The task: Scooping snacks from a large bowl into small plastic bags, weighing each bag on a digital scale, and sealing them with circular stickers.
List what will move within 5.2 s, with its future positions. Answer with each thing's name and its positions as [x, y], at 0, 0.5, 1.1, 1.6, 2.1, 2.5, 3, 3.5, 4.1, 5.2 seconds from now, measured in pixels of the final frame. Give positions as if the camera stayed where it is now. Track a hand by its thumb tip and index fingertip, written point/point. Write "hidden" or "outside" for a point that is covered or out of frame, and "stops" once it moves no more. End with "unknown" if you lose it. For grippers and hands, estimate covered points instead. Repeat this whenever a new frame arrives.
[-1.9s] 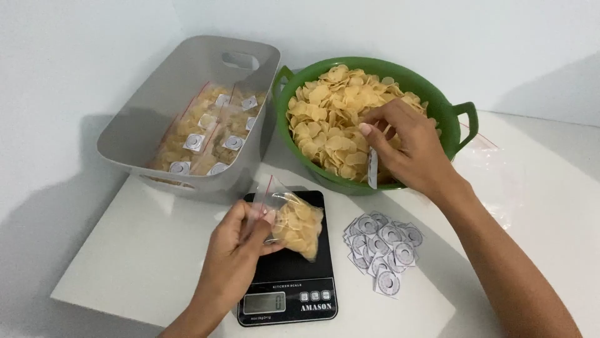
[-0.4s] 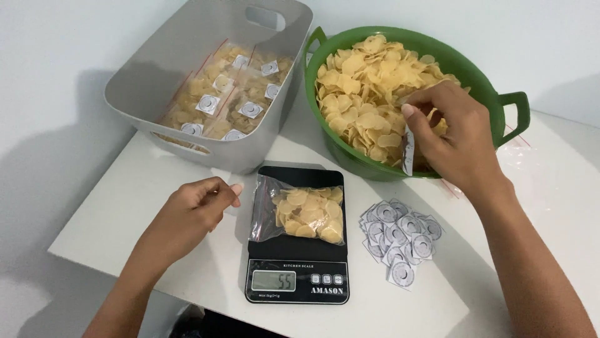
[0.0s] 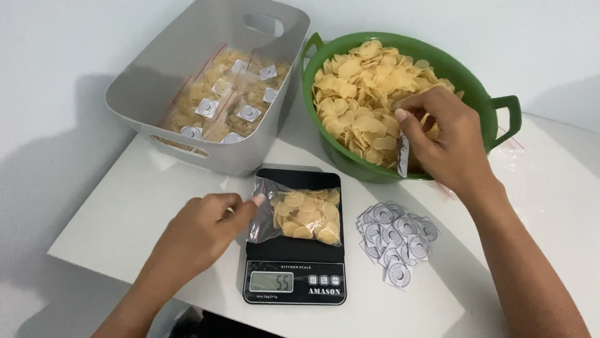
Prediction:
clear zip bag of chips: [297, 214] [321, 190] [402, 67] [417, 64] [380, 49] [369, 39] [373, 49] [374, 55] [370, 62] [356, 47]
metal spoon: [404, 147] [404, 147] [404, 147] [404, 147] [404, 147] [415, 105] [530, 59] [447, 85] [469, 60] [449, 81]
left hand: [262, 198]/[216, 228] [350, 152]/[335, 181] outside/[397, 47] [440, 118]/outside [400, 96]/outside [409, 41]/[384, 12] [412, 63]/[385, 14] [418, 68]/[386, 16] [407, 83]/[369, 36] [398, 44]/[358, 21]
right hand: [402, 111]/[400, 115] [415, 103]/[410, 104] [391, 87]/[417, 15] [433, 73]/outside [459, 75]/[480, 27] [407, 150]/[398, 156] outside/[581, 22] [487, 61]/[467, 69] [537, 41]/[519, 41] [490, 50]/[463, 64]

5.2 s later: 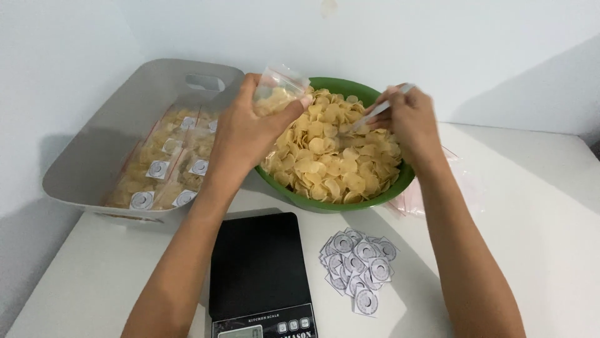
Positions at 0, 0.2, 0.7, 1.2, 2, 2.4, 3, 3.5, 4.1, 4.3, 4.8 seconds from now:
clear zip bag of chips: [277, 103] [276, 104] [268, 101] [306, 116] [280, 103] [271, 105] [277, 106] [277, 106] [313, 117] [319, 115] [297, 96]
metal spoon: [368, 116] [356, 124] [360, 119] [414, 76] [381, 107] [365, 119] [363, 120] [357, 118] [415, 71] [401, 82] [377, 102]
left hand: [306, 102]/[274, 83] [302, 106]/[271, 92] [304, 96]/[267, 79] [335, 128]/[308, 105] [308, 104]/[271, 78] [293, 107]/[272, 94] [304, 114]/[278, 97] [307, 113]/[279, 96] [340, 127]/[310, 102] [346, 131]/[308, 102] [328, 119]/[288, 93]
right hand: [393, 89]/[376, 102] [377, 101]/[362, 112] [393, 97]/[377, 105] [472, 52]/[446, 67] [408, 68]/[397, 86] [387, 93]/[371, 105] [390, 96]/[375, 106] [390, 96]/[376, 103] [479, 47]/[454, 65] [450, 47]/[423, 68] [402, 105]/[391, 106]

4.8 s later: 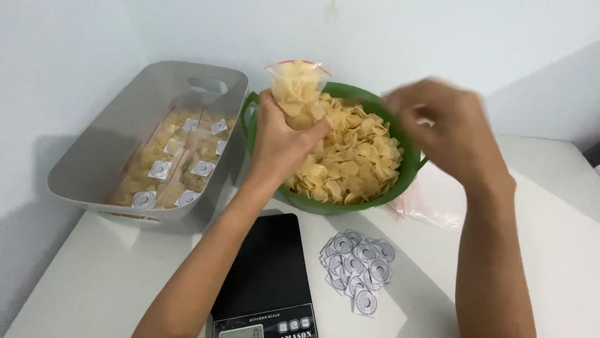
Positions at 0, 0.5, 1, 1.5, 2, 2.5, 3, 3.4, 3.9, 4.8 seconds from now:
clear zip bag of chips: [300, 100] [314, 102] [342, 132] [329, 155] [302, 156] [233, 275] [262, 260] [264, 266] [263, 266] [276, 241]
metal spoon: [377, 107] [363, 170] stops
left hand: [330, 123]/[290, 96] [332, 128]/[312, 103] [340, 124]/[334, 97] [340, 145]/[339, 122] [278, 125]/[285, 125] [199, 255]/[197, 255] [231, 240]/[235, 246] [231, 251]/[233, 252] [227, 250]/[232, 259] [243, 225]/[251, 226]
right hand: [401, 110]/[391, 111] [367, 140]/[362, 117] [360, 104]/[361, 109] [344, 113]/[345, 119] [353, 106]/[343, 84] [350, 111]/[354, 96] [346, 116]/[350, 99] [347, 116]/[348, 102] [347, 117]/[349, 105] [353, 110]/[355, 99]

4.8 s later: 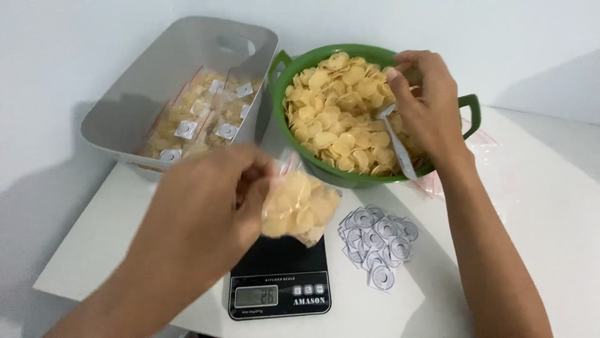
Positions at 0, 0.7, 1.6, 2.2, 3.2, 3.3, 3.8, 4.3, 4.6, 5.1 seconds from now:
clear zip bag of chips: [298, 202] [363, 81] [432, 36] [332, 54] [314, 50] [315, 55] [307, 66] [325, 70] [333, 71] [319, 71]
metal spoon: [395, 139] [395, 139] [395, 139] [395, 139] [391, 89] [395, 87] [401, 88] [432, 42] [429, 5] [419, 57]
left hand: [265, 183]/[273, 185] [342, 60]/[340, 76] [351, 52]/[300, 9] [354, 82]/outside [351, 47]/[327, 27] [348, 59]/[332, 35] [347, 56]/[307, 43] [354, 78]/[324, 54] [353, 85]/[323, 62] [344, 68]/[317, 66]
right hand: [392, 71]/[395, 59] [359, 112]/[364, 76] [403, 40]/[422, 25] [386, 74]/[407, 55] [399, 76]/[389, 89] [404, 74]/[394, 88] [422, 71]/[410, 81] [474, 21]/[454, 31] outside [439, 21]/[426, 43]

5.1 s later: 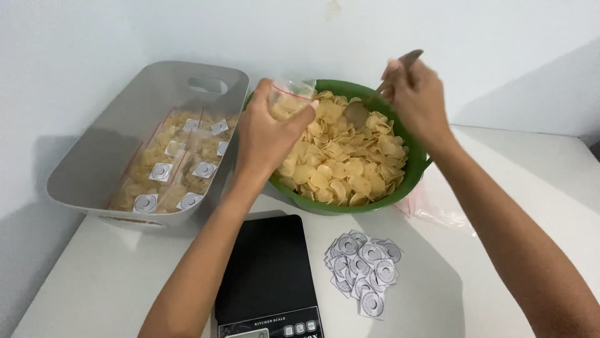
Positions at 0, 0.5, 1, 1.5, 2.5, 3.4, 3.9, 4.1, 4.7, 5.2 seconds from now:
clear zip bag of chips: [290, 113] [288, 112] [290, 112] [297, 112] [305, 109] [313, 121] stops
metal spoon: [380, 91] [368, 111] [367, 109] [379, 49] [390, 109] [402, 84] [403, 79] [412, 79] [408, 77] [400, 87]
left hand: [312, 109]/[287, 108] [318, 109]/[290, 89] [318, 109]/[287, 94] [320, 116]/[295, 98] [334, 126]/[295, 95] [328, 139]/[313, 92] [326, 141]/[313, 97] [327, 141]/[312, 96] [331, 142]/[314, 100] [329, 144]/[316, 115]
right hand: [393, 60]/[384, 79] [376, 96]/[369, 107] [389, 90]/[374, 100] [413, 21]/[397, 40] [412, 93]/[408, 100] [438, 77]/[430, 73] [447, 70]/[435, 70] [447, 58]/[438, 66] [454, 58]/[444, 64] [433, 63]/[420, 77]

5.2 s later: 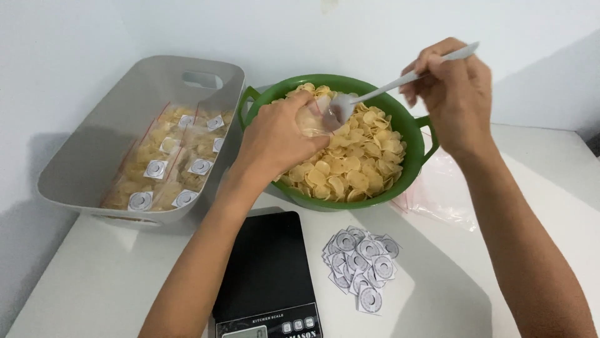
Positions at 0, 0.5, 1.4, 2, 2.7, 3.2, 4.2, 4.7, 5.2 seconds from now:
clear zip bag of chips: [312, 120] [299, 102] [277, 197] [246, 267] [267, 267] [257, 270] [257, 270] [271, 272] [325, 176]
metal spoon: [398, 83] [370, 150] [366, 156] [363, 161] stops
left hand: [328, 140]/[314, 111] [304, 123]/[273, 72] [278, 176]/[280, 166] [234, 239]/[234, 251] [241, 250]/[232, 268] [203, 252]/[198, 252] [201, 252]/[200, 266] [250, 241]/[250, 258] [315, 117]/[311, 128]
right hand: [432, 57]/[419, 72] [373, 165]/[368, 155] [282, 163]/[285, 166] [353, 114]/[352, 104] [350, 119]/[346, 107] [351, 117]/[350, 107] [352, 120]/[351, 118] [351, 119]/[350, 116] [342, 174]/[324, 100]

